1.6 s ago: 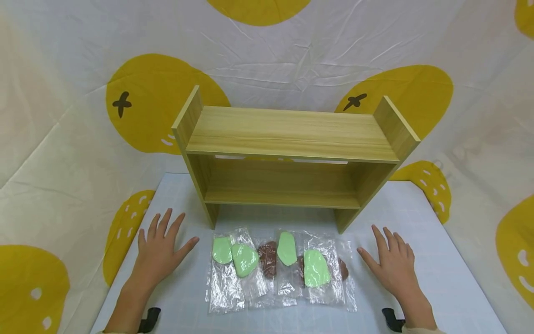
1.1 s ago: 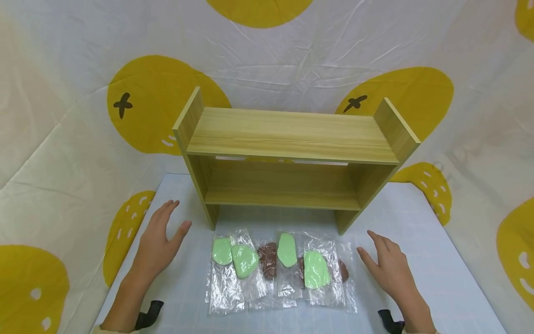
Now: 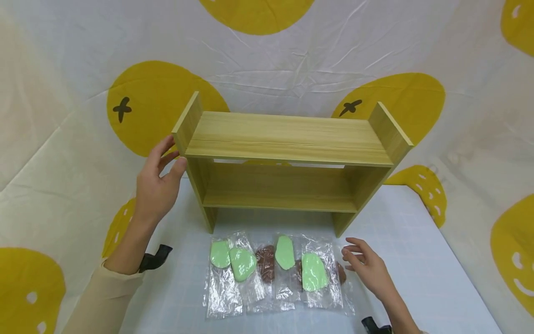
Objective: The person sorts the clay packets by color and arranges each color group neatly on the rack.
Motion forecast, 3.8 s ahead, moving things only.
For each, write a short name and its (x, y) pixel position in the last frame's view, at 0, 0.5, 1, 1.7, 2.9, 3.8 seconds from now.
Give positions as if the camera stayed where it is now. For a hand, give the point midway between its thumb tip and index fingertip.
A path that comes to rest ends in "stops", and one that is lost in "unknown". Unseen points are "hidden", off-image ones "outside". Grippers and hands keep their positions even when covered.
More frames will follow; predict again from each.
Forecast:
wide clear packet of green clay: (320, 273) (320, 273) (320, 273) (320, 273) (312, 272) (307, 272)
left hand: (177, 147) (182, 131) (185, 133) stops
right hand: (344, 246) (333, 249) (332, 255) (333, 255) (322, 261) (318, 266)

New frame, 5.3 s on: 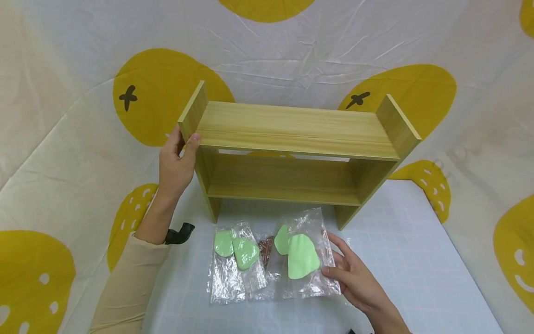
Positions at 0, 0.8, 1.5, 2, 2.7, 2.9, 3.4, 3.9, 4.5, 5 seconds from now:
wide clear packet of green clay: (310, 256) (274, 220) (245, 210) (231, 202) (226, 197) (226, 198) (224, 199) (224, 192) (226, 186) (228, 181)
right hand: (325, 253) (287, 222) (256, 213) (238, 215) (233, 211) (230, 215) (227, 234) (231, 223) (232, 212) (233, 211)

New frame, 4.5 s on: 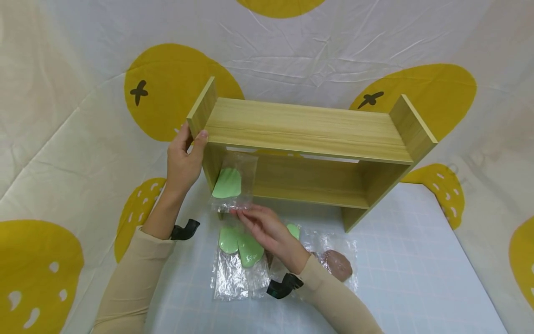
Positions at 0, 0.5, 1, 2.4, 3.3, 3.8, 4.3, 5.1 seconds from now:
narrow clear packet of green clay: (293, 232) (293, 232) (293, 232) (293, 232) (281, 249) (280, 248) (278, 246) (283, 244)
right hand: (239, 210) (240, 209) (257, 222) (306, 243) (298, 242) (293, 241) (291, 238) (294, 236)

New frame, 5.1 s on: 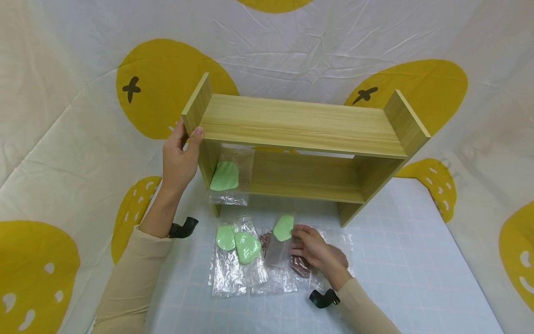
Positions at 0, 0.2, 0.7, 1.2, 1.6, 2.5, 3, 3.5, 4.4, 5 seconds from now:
narrow clear packet of green clay: (280, 240) (282, 238) (283, 240) (288, 240) (282, 231) (270, 199) (270, 199) (268, 192) (266, 181) (265, 180)
right hand: (291, 232) (290, 234) (291, 235) (295, 236) (290, 225) (276, 208) (278, 214) (277, 215) (272, 208) (272, 215)

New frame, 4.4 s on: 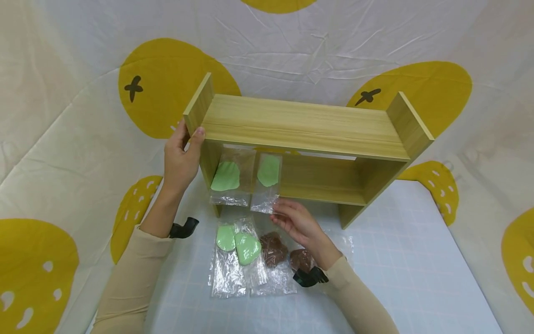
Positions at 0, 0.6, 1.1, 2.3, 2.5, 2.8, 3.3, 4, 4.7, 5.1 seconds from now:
right hand: (272, 209) (273, 216) (273, 215) (272, 257) (270, 263) (268, 263) (266, 262) (254, 264) (256, 260) (262, 257)

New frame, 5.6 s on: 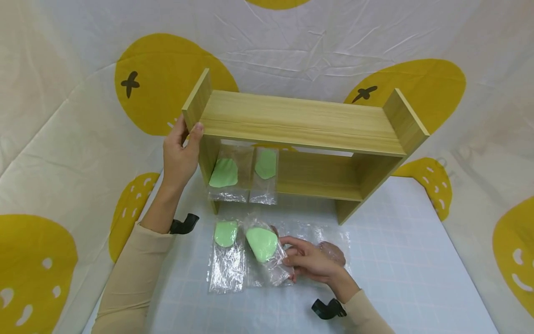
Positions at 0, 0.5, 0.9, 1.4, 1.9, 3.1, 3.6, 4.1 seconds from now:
clear packet of triangular green clay: (266, 250) (273, 252) (290, 215) (295, 195) (292, 186) (289, 179) stops
right hand: (278, 256) (291, 259) (302, 228) (304, 208) (299, 207) (303, 206) (303, 205) (297, 218)

